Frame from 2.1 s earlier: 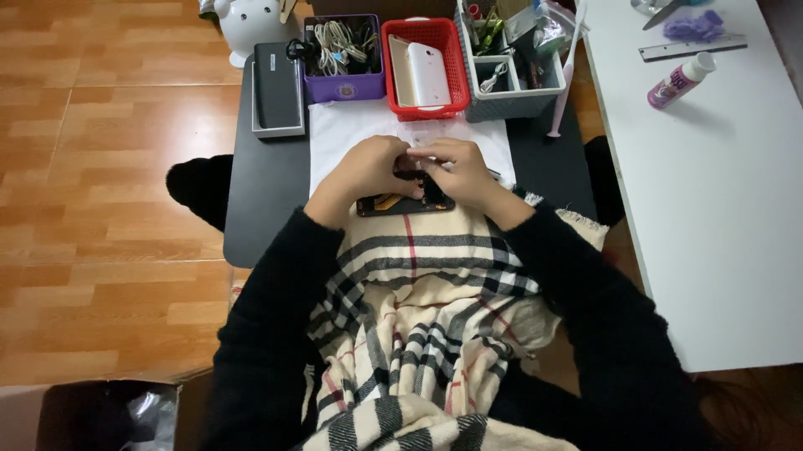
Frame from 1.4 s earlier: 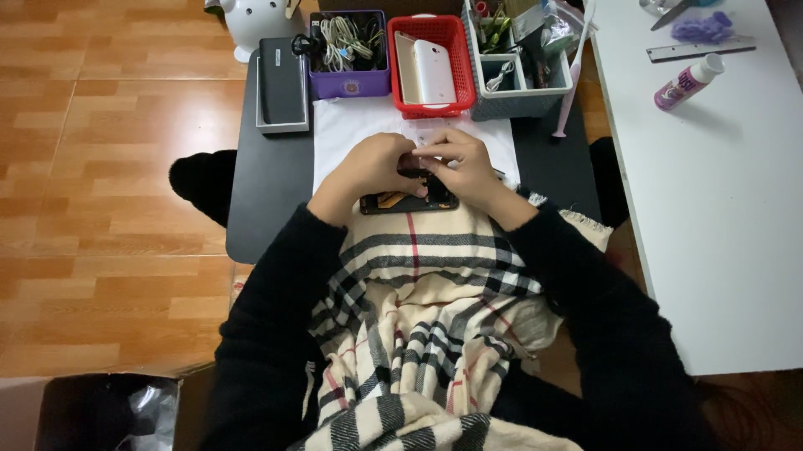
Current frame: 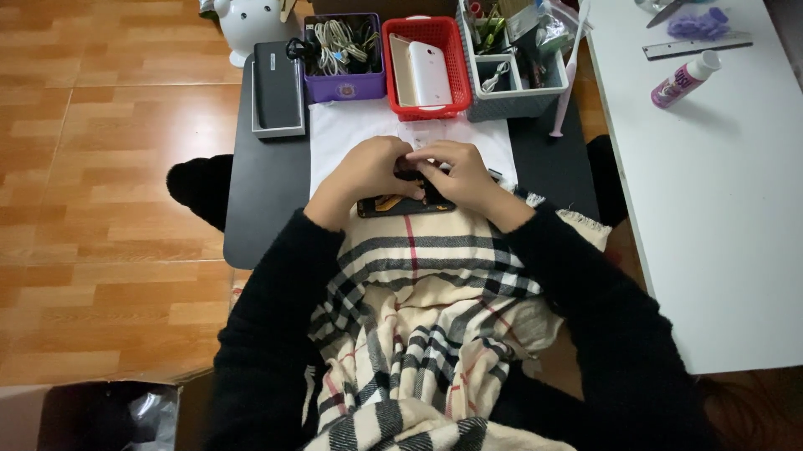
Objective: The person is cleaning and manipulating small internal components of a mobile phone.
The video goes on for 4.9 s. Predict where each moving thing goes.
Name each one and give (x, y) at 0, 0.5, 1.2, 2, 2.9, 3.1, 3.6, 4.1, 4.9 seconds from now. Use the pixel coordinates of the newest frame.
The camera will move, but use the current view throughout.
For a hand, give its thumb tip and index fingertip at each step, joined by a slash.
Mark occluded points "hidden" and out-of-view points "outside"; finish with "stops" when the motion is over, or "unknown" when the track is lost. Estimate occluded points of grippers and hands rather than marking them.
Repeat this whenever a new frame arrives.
small precision screwdriver: (439, 167) (438, 162) (437, 154) (450, 143) (443, 148) (442, 150) (440, 152) (442, 150) (443, 146)
left hand: (422, 198)/(409, 168) (422, 198)/(410, 169) (427, 178)/(425, 168) (404, 133)/(397, 139) (418, 141)/(416, 141) (417, 142)/(415, 141) (416, 142)/(413, 142) (430, 167)/(422, 159) (429, 175)/(422, 169)
right hand: (415, 161)/(405, 156) (424, 157)/(414, 150) (434, 140)/(428, 133) (452, 129)/(444, 119) (443, 136)/(435, 129) (444, 137)/(435, 130) (441, 140)/(431, 133) (444, 138)/(434, 132) (445, 136)/(436, 131)

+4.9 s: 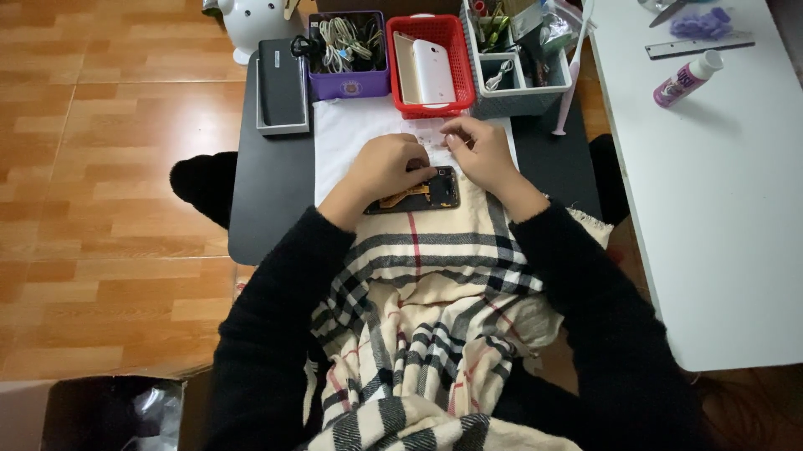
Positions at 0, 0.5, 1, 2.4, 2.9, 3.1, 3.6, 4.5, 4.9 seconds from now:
left hand: (432, 172)/(425, 166) (433, 173)/(425, 165) (431, 169)/(422, 163) (437, 180)/(424, 165) (442, 201)/(429, 165) (444, 208)/(431, 166) (435, 214)/(433, 167) stops

